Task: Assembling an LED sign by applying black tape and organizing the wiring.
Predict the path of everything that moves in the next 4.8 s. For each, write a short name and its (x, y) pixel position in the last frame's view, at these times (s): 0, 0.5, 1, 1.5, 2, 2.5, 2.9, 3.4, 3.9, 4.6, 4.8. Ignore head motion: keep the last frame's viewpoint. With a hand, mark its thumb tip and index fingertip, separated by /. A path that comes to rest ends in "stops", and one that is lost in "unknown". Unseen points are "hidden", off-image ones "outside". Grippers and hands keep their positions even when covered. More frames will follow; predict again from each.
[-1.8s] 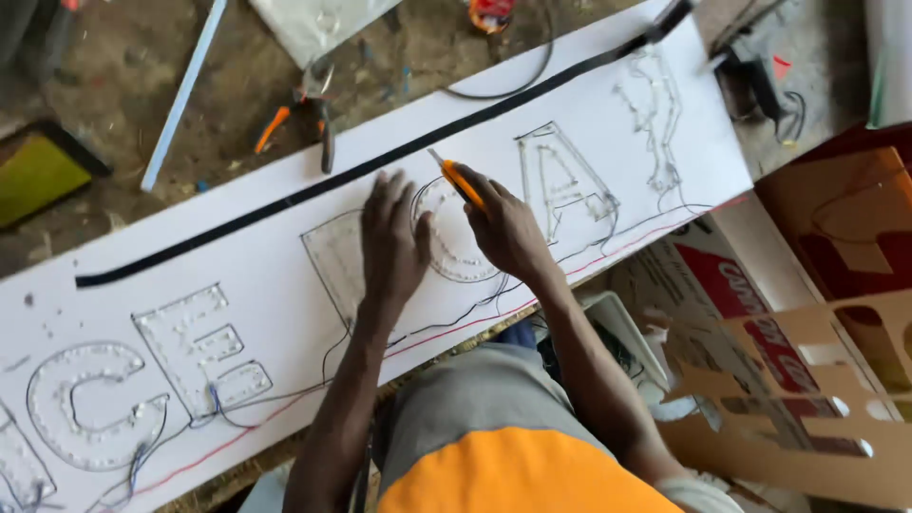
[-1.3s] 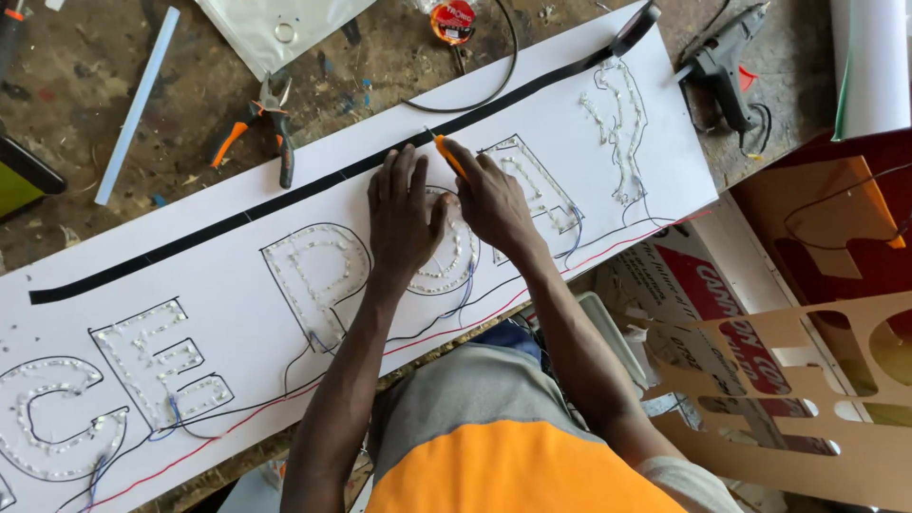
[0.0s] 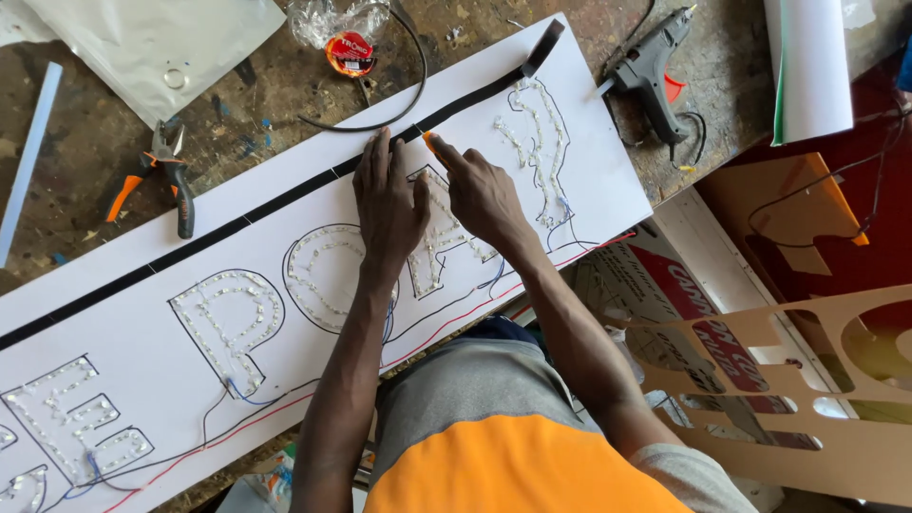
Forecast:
orange utility knife: (432, 144) (499, 155) (512, 107) (532, 126) (583, 138) (589, 122) (451, 163) (464, 179) stops
roll of black tape: (543, 47) (543, 47) (543, 47) (543, 47) (543, 47) (541, 64) (392, 157) (379, 218) (286, 274) (157, 379) (151, 367)
left hand: (424, 173)/(401, 141) (474, 178)/(469, 147) (518, 144)/(493, 113) (513, 150)/(490, 115) (514, 104)/(509, 60) (533, 86)/(527, 71) (386, 177)/(384, 158) (306, 251)/(329, 206) (271, 314)/(276, 302) (130, 452)/(79, 400) (104, 453)/(70, 448)
right hand: (454, 175)/(432, 139) (505, 176)/(497, 133) (526, 129)/(513, 91) (545, 149)/(533, 110) (573, 155)/(583, 125) (572, 148)/(586, 115) (461, 197)/(460, 148) (380, 227)/(375, 197) (280, 274)/(274, 258) (122, 373)/(101, 355) (151, 327)/(131, 325)

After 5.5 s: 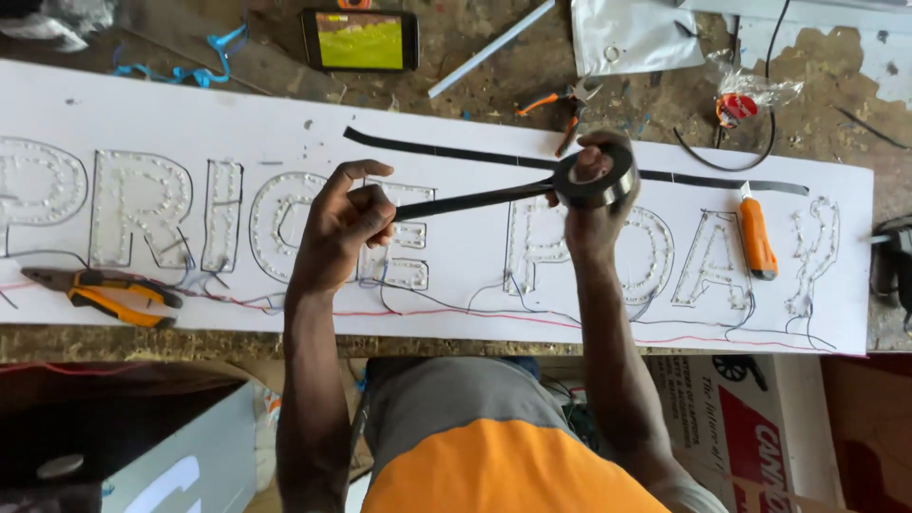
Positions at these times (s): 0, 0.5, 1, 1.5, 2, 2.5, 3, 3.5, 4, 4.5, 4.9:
roll of black tape: (594, 175) (653, 185) (618, 171) (649, 212) (644, 215) (643, 216) (635, 193) (632, 188) (631, 186) (629, 187) (625, 192)
left hand: (393, 207)/(390, 174) (303, 184)/(285, 158) (255, 155)/(230, 131) (324, 180)/(326, 163) (334, 179)/(332, 184) (340, 167)/(341, 170) (335, 145)/(336, 146) (297, 139)/(288, 118) (414, 189)/(370, 147) (496, 212)/(454, 161) (568, 225)/(531, 172)
right hand: (592, 148)/(580, 146) (676, 163)/(681, 151) (618, 149)/(632, 127) (678, 188)/(660, 181) (668, 195)/(653, 190) (659, 191)/(654, 193) (647, 168)/(644, 165) (640, 166)/(636, 162) (640, 165)/(635, 162) (634, 167)/(635, 164) (632, 173)/(634, 166)

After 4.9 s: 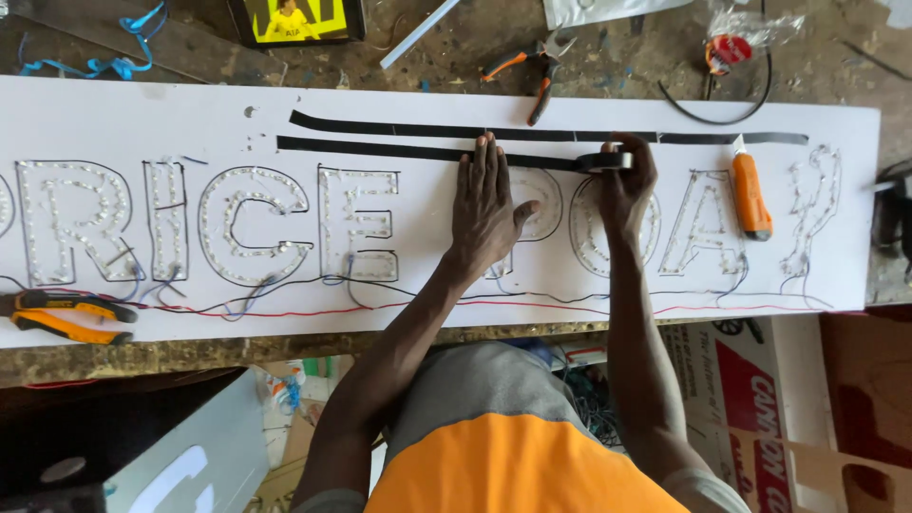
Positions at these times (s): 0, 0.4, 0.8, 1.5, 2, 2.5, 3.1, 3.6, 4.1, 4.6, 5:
roll of black tape: (604, 161) (597, 158) (607, 134) (597, 139) (604, 137) (680, 145) (646, 149) (726, 143) (776, 138) (763, 141) (759, 124)
left hand: (545, 202)/(501, 147) (576, 183)/(530, 149) (499, 172)/(466, 149) (563, 175)/(510, 151) (626, 182)/(585, 145) (626, 183)/(585, 147) (664, 200)/(652, 148) (719, 201)/(679, 153) (744, 203)/(714, 151) (767, 205)/(749, 154) (781, 204)/(758, 151)
right hand: (610, 140)/(612, 132) (594, 164)/(595, 138) (612, 145)/(616, 133) (605, 150)/(619, 143) (614, 144)/(612, 133) (696, 155)/(696, 145) (667, 146)/(671, 125) (746, 151)/(768, 114) (808, 132)/(804, 128) (781, 147)/(806, 132) (791, 156)/(845, 119)

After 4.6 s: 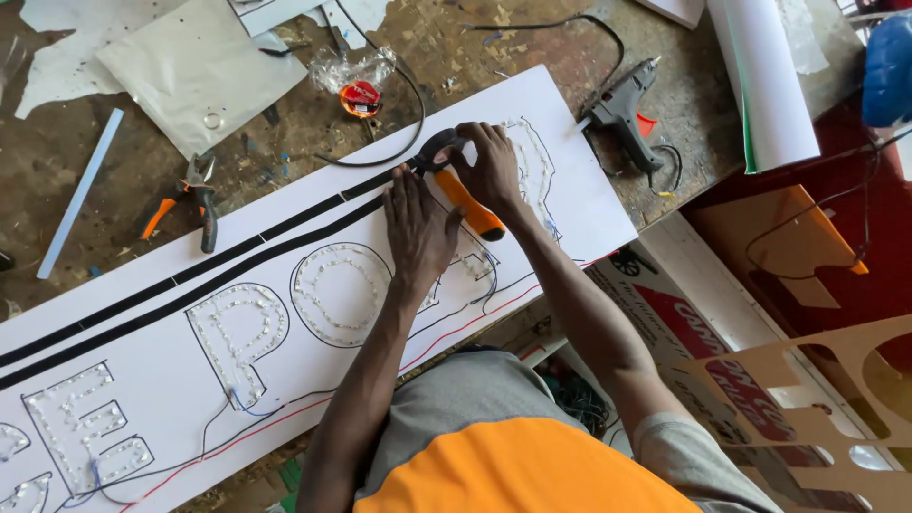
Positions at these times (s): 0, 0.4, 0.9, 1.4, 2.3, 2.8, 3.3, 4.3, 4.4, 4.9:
orange utility knife: (469, 205) (469, 205) (470, 199) (281, 318) (91, 373) (87, 375) (97, 388) (197, 333) (197, 333) (224, 354)
roll of black tape: (443, 150) (421, 145) stops
left hand: (467, 207)/(418, 175) (470, 203)/(418, 172) (409, 229)/(384, 196) (105, 370)/(88, 358) outside outside outside (159, 369)/(132, 336) (160, 367)/(131, 335) (159, 369)/(141, 331)
right hand: (449, 152)/(457, 132) (452, 159)/(462, 113) (474, 226)/(478, 191) (260, 326)/(250, 287) (63, 413)/(37, 371) (61, 415)/(37, 374) (73, 432)/(49, 390) (174, 368)/(162, 323) (173, 369)/(162, 324) (203, 397)/(192, 346)

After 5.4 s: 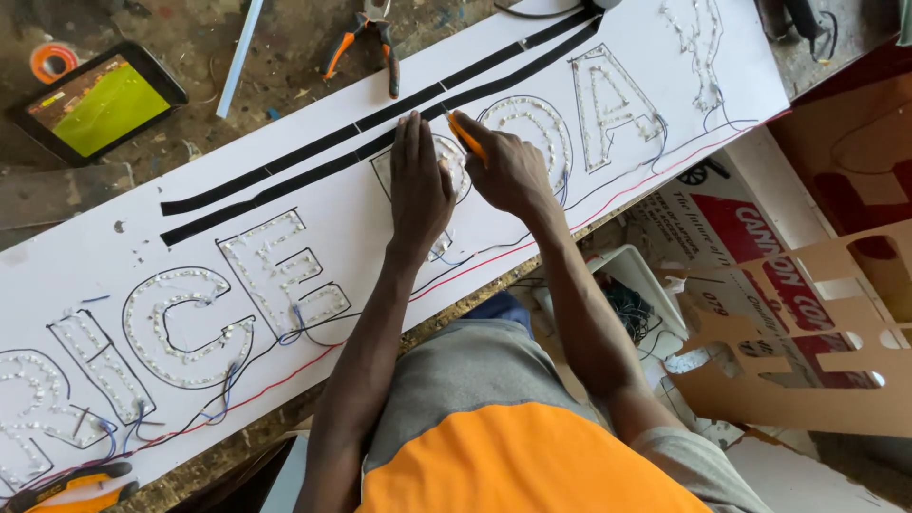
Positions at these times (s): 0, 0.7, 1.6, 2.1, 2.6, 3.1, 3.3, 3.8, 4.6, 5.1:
orange utility knife: (466, 137) (532, 129) (565, 107) (617, 69) (618, 62) (638, 49) (630, 84) (472, 140) (308, 92) (308, 92)
left hand: (440, 165)/(427, 124) (459, 163)/(454, 134) (537, 116)/(518, 85) (615, 89)/(598, 47) (614, 94)/(597, 50) (622, 90)/(595, 49) (613, 103)/(595, 73) (466, 163)/(470, 158) (162, 242)/(152, 231) (173, 244)/(161, 242)
right hand: (473, 160)/(455, 118) (542, 159)/(533, 107) (587, 123)/(560, 86) (629, 89)/(619, 42) (635, 78)/(610, 39) (648, 80)/(650, 23) (644, 74)/(616, 72) (468, 128)/(461, 153) (269, 151)/(239, 115) (213, 242)/(187, 227)

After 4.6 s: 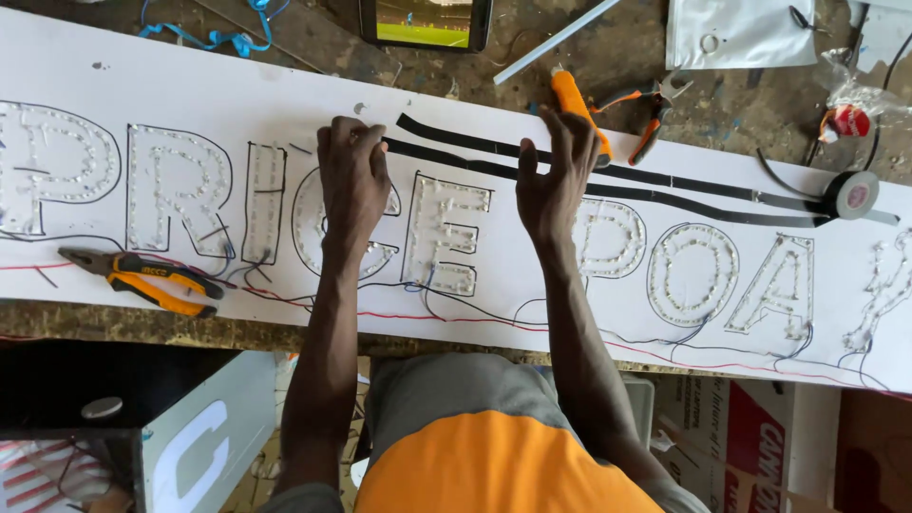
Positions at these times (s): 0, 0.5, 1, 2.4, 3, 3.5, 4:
short piece of black tape: (423, 152) (426, 152) (427, 152) (496, 213) (451, 257) (454, 270) (476, 257)
left hand: (383, 146)/(384, 133) (385, 151)/(381, 146) (379, 149)/(381, 146) (425, 217)/(441, 202) (454, 260)/(452, 258) (451, 268)/(445, 258) (407, 268)/(404, 251)
right hand: (526, 143)/(540, 107) (432, 180)/(428, 158) (435, 189)/(427, 175) (516, 197)/(517, 174) (447, 246)/(432, 202) (454, 277)/(445, 276) (483, 268)/(476, 276)

